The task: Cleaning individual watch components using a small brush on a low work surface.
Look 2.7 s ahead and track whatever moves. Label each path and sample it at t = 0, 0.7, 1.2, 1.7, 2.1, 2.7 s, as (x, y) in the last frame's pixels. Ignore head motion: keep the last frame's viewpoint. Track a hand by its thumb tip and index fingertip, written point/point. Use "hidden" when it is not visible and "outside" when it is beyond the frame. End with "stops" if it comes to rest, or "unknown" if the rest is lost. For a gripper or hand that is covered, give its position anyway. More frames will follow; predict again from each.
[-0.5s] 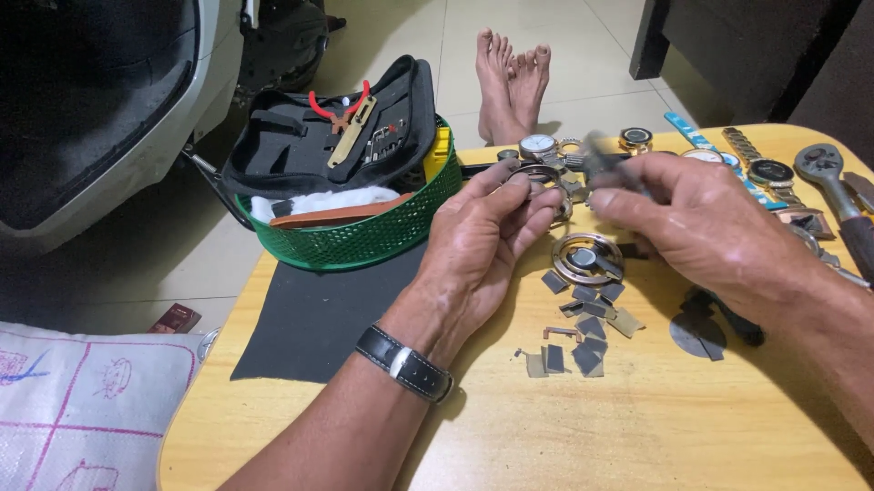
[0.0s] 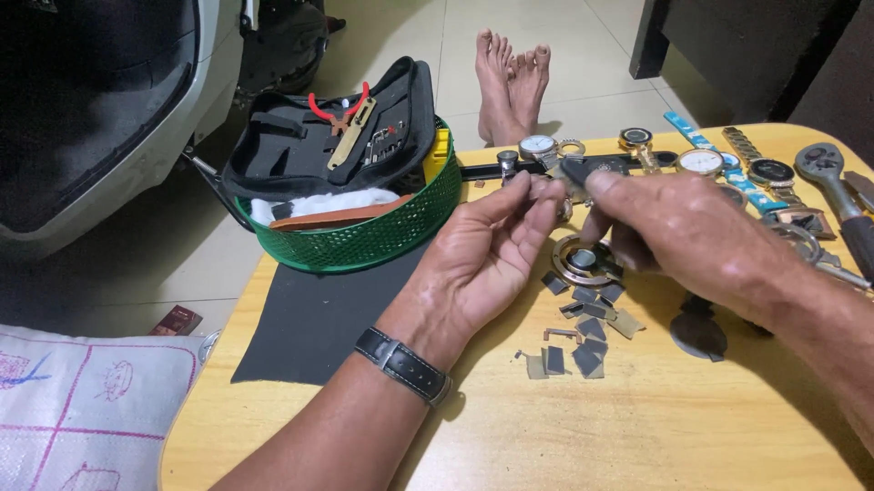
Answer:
small dark cleaning brush: (582, 173) (578, 177) (607, 148) (630, 137) (642, 125) (613, 134)
rose-gold watch case ring: (545, 184) (545, 178) (552, 178) (577, 187) (582, 179) (607, 190)
left hand: (516, 180)/(531, 180) (512, 173)/(533, 170) (516, 171)/(535, 170) (542, 176)/(564, 177) (541, 171)/(568, 175) (612, 226)/(604, 228)
right hand: (605, 181)/(595, 252) (604, 185)/(597, 252) (632, 160)/(647, 232) (611, 176)/(618, 186) (618, 165)/(632, 181) (650, 136)/(623, 217)

